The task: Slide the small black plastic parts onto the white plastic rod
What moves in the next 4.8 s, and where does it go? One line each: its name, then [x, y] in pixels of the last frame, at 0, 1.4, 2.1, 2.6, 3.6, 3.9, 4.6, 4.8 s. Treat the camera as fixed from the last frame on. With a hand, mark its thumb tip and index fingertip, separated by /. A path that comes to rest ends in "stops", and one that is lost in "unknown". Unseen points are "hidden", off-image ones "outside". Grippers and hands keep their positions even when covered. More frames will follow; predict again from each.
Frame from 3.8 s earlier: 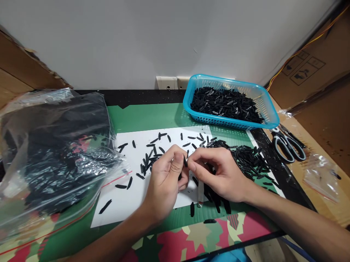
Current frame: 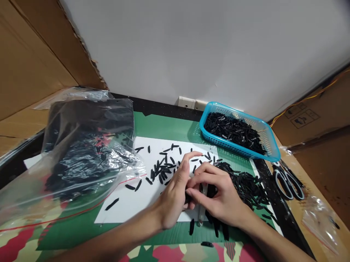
handful of black plastic parts: [188, 196] [190, 190] hidden hidden [188, 187] [188, 192] hidden hidden
left hand: [189, 160]/[200, 158] [202, 163]/[202, 176] [203, 168]/[201, 177] [200, 166]/[201, 181] [198, 163]/[200, 179] [193, 160]/[204, 172] [192, 162]/[203, 174] [192, 162]/[202, 174]
right hand: [191, 190]/[189, 188] [210, 165]/[208, 171] [210, 168]/[206, 166] [212, 167]/[207, 167] [237, 139]/[236, 135] [202, 183]/[198, 181] [191, 202]/[189, 199] [193, 199]/[192, 202]

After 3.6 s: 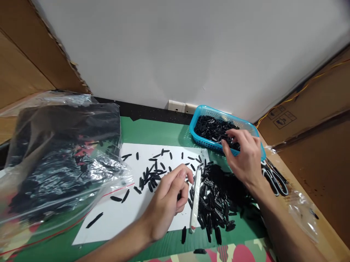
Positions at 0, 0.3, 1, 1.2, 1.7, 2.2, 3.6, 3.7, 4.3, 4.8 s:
left hand: [188, 169]/[192, 185] [184, 166]/[196, 177] [183, 169]/[195, 179] [183, 168]/[194, 179] [192, 175]/[189, 194] [190, 175]/[184, 195] [194, 177]/[193, 183] [194, 177]/[191, 180] [191, 176]/[192, 178] [193, 177]/[196, 181]
right hand: [226, 143]/[225, 139] [193, 189]/[189, 188] [183, 211]/[180, 208] [184, 208]/[184, 210] [200, 182]/[201, 182] [201, 177]/[201, 181] [202, 180]/[199, 182] [202, 180]/[198, 182] [198, 178]/[197, 179] [200, 178]/[193, 183]

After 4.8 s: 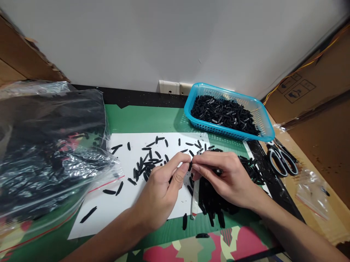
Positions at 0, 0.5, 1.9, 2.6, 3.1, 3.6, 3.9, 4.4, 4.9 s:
small black plastic part: [190, 166] [193, 168] [184, 164] [181, 165] [179, 166] hidden hidden hidden hidden
handful of black plastic parts: hidden hidden [166, 197] hidden hidden [165, 190] [172, 196] [171, 190] hidden
left hand: [187, 166]/[192, 170] [190, 168]/[195, 175] [186, 157]/[183, 165] [183, 154]/[181, 167] [179, 154]/[180, 168] [160, 147]/[184, 161] [171, 149]/[190, 169] [185, 156]/[187, 172] [188, 157]/[181, 170]
right hand: [195, 167]/[188, 173] [196, 172]/[200, 186] [195, 171]/[200, 179] [198, 178]/[191, 181] [186, 164]/[184, 166] [189, 156]/[184, 154] [173, 189]/[174, 192] [189, 157]/[193, 157] [188, 152]/[189, 157]

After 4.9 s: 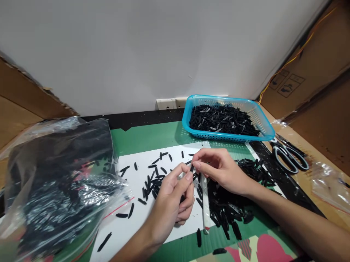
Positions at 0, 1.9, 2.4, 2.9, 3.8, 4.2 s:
small black plastic part: [192, 168] hidden hidden [210, 121] hidden hidden

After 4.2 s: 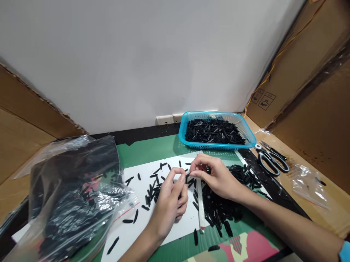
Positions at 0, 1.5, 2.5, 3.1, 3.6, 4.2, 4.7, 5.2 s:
left hand: [185, 173]/[187, 179] [186, 175]/[187, 181] [187, 178]/[191, 187] [165, 170]/[182, 168] [172, 176]/[188, 178] [175, 171]/[187, 175] [174, 173]/[189, 177] unknown
right hand: [190, 173]/[192, 177] [192, 178]/[190, 170] [205, 142]/[204, 137] [177, 206]/[171, 199] [180, 206]/[177, 210] [178, 218]/[173, 212] [180, 207]/[171, 214] [178, 213]/[168, 216]

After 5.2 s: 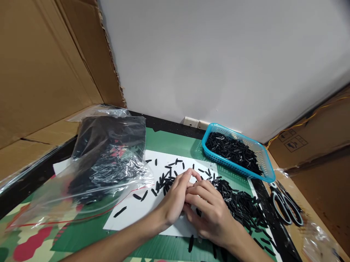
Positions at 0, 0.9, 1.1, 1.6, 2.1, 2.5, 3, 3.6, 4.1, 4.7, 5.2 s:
small black plastic part: hidden [201, 175] [202, 174] [201, 174] [203, 174] [225, 153] hidden hidden hidden hidden hidden
right hand: [186, 205]/[180, 204] [205, 177]/[201, 176] [206, 177]/[202, 179] [206, 179]/[203, 179] [209, 178]/[206, 179] [223, 155]/[221, 153] [191, 202]/[189, 203] [207, 180]/[206, 183] [208, 179]/[205, 175] stops

